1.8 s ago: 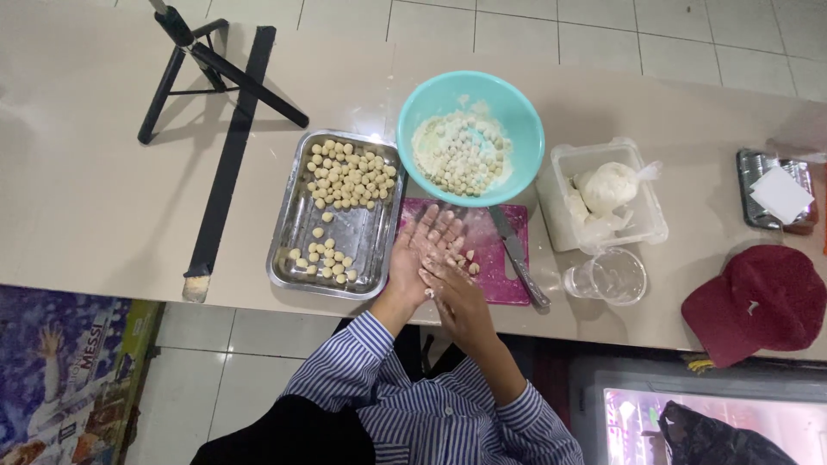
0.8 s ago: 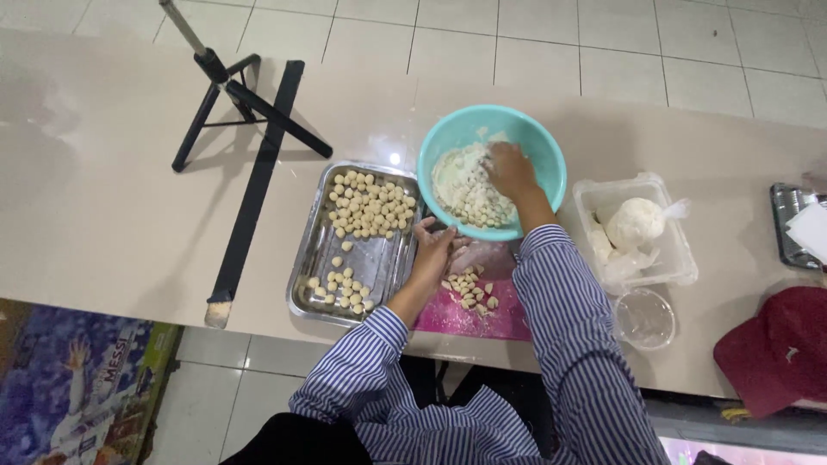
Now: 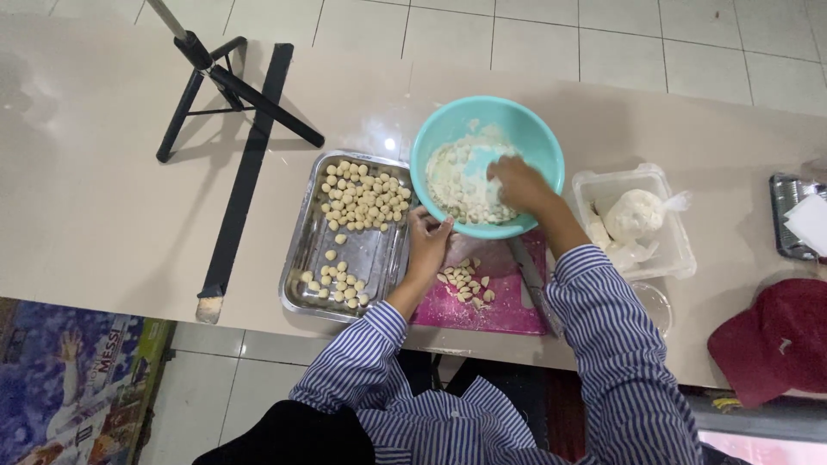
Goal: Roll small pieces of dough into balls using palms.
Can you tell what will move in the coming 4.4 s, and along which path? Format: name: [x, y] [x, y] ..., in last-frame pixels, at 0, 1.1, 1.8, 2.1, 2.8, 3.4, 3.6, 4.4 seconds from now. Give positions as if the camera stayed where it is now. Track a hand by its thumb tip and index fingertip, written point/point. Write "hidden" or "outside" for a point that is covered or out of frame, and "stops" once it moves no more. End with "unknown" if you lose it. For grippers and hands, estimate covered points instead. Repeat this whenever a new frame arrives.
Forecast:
left hand: [449, 219]/[434, 209] [469, 197]/[473, 176] [484, 177]/[493, 163] [478, 209]/[490, 192] [504, 229]/[486, 217] [508, 237]/[488, 214] [506, 235]/[485, 215] [495, 231]/[489, 204]
right hand: [503, 195]/[491, 179] [502, 219]/[493, 167] [541, 172]/[536, 164] [616, 219]/[617, 216] [594, 238]/[591, 238] [592, 226]/[584, 220] [593, 225]/[588, 223] [606, 215]/[604, 209]

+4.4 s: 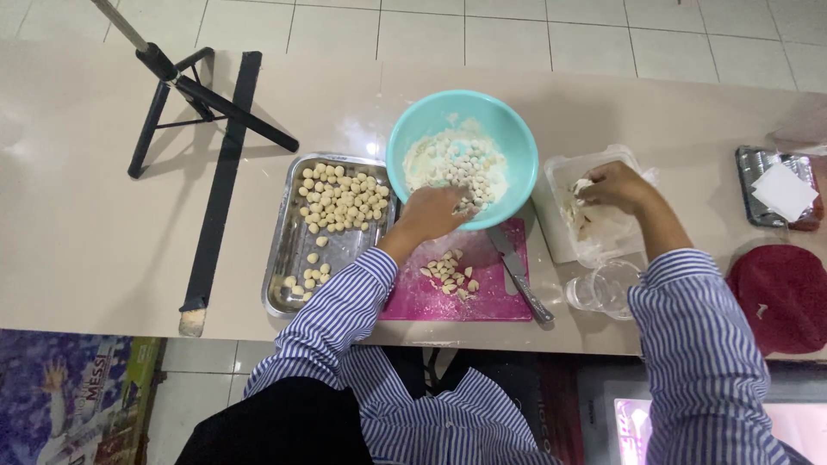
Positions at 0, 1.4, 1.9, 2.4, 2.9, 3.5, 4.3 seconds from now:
left hand: [474, 215]/[467, 190] [449, 176]/[451, 162] [441, 189]/[447, 163] [435, 185]/[444, 161] [430, 189]/[432, 183] [428, 188]/[431, 185] [436, 192]/[440, 189]
right hand: [581, 194]/[578, 188] [486, 170]/[478, 162] [448, 210]/[437, 176] [442, 190]/[443, 164] [474, 195]/[469, 179] [446, 205]/[436, 183] [472, 184]/[465, 166]

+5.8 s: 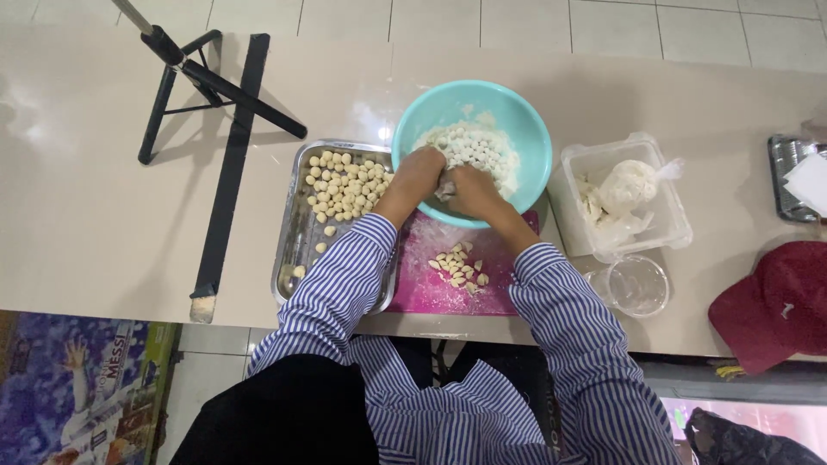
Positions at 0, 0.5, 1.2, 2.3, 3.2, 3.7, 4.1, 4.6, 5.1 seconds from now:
small dough piece: hidden hidden hidden hidden [476, 292] [475, 284] [448, 279] hidden hidden
left hand: [437, 171]/[438, 170] [432, 179]/[435, 176] [444, 186]/[448, 176] [465, 239]/[465, 234] [466, 303]/[472, 286] [464, 283]/[465, 270] [446, 265]/[458, 256] [445, 262]/[473, 250] [445, 256]/[480, 248]
right hand: [448, 201]/[442, 189] [477, 177]/[474, 166] [495, 175]/[489, 168] [500, 270]/[501, 259] [480, 298]/[480, 284] [482, 301]/[483, 291] [483, 306]/[479, 290] [447, 300]/[457, 273] [441, 323]/[445, 276]

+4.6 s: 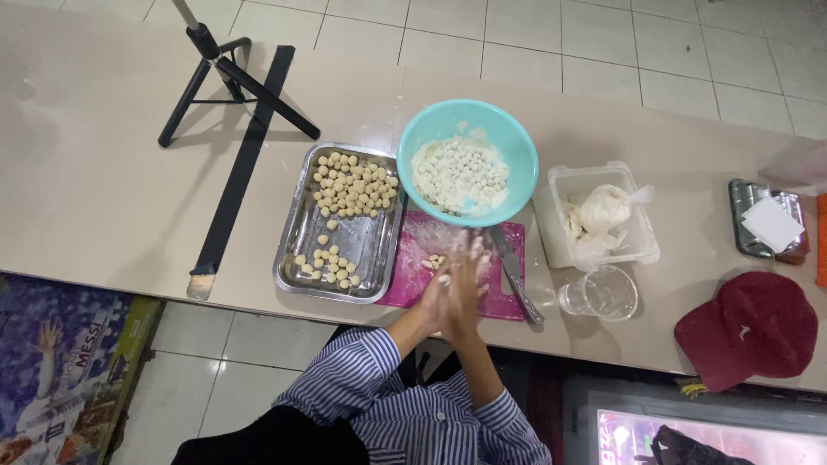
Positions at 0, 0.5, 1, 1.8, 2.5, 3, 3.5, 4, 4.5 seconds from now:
left hand: [443, 248]/[468, 242] [443, 242]/[475, 241] [441, 244]/[478, 244] [417, 230]/[455, 219] [446, 247]/[481, 237] [445, 245]/[477, 234] [444, 237]/[471, 226] [443, 232]/[476, 226] [439, 236]/[474, 236]
right hand: [443, 280]/[455, 254] [438, 294]/[444, 257] [422, 297]/[428, 277] [421, 306]/[427, 281] [436, 290]/[451, 256] [428, 295]/[438, 256] [427, 289]/[450, 250] [423, 291]/[441, 256] [425, 294]/[435, 261]

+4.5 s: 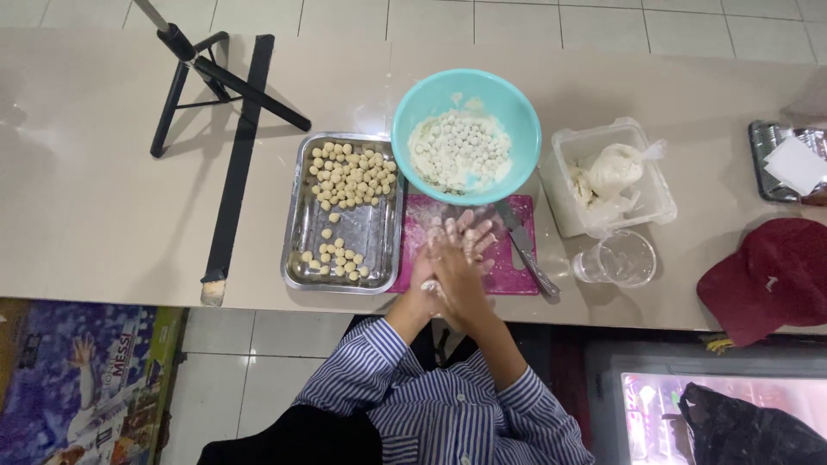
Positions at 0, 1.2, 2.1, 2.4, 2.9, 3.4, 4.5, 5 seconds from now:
small dough piece: hidden hidden [477, 243] [461, 248] hidden hidden hidden [435, 261]
left hand: [435, 222]/[471, 217] [412, 226]/[432, 215] [434, 237]/[431, 221] [437, 240]/[434, 225] [420, 224]/[440, 209] [416, 225]/[456, 210] [403, 213]/[443, 199] [402, 212]/[446, 200]
right hand: [426, 282]/[433, 247] [495, 194]/[492, 171] [480, 247]/[478, 235] [462, 249]/[460, 239] [435, 287]/[431, 258] [435, 294]/[437, 260] [437, 320]/[433, 292] [441, 310]/[435, 276]

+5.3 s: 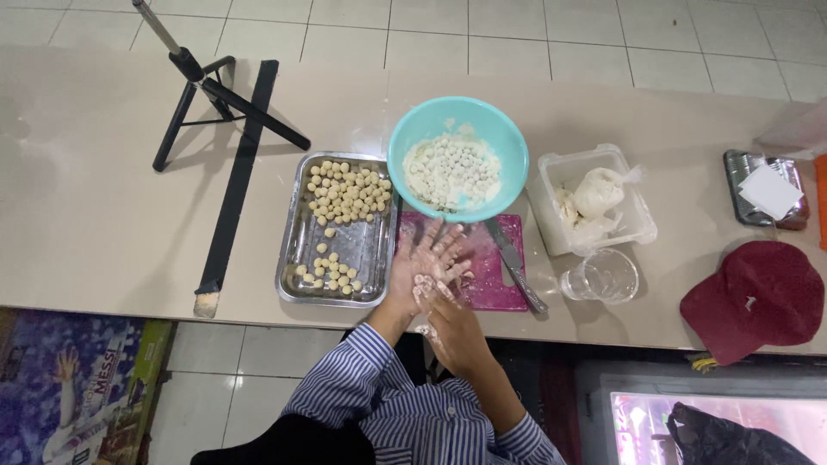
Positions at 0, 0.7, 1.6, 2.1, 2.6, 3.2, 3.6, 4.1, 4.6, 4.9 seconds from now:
left hand: [403, 227]/[444, 217] [422, 240]/[460, 231] [417, 236]/[454, 228] [412, 235]/[447, 227] [412, 243]/[445, 233] [419, 248]/[441, 243] [436, 264]/[436, 244] [438, 265]/[438, 248] [441, 265]/[436, 251] [435, 260]/[433, 250]
right hand: [429, 334]/[425, 309] [432, 319]/[432, 283] [429, 319]/[426, 282] [426, 317]/[420, 286] [441, 305]/[435, 290] [497, 218]/[493, 201] [481, 267]/[481, 268] [482, 270]/[483, 275] [468, 280]/[471, 273] [474, 285]/[472, 271]

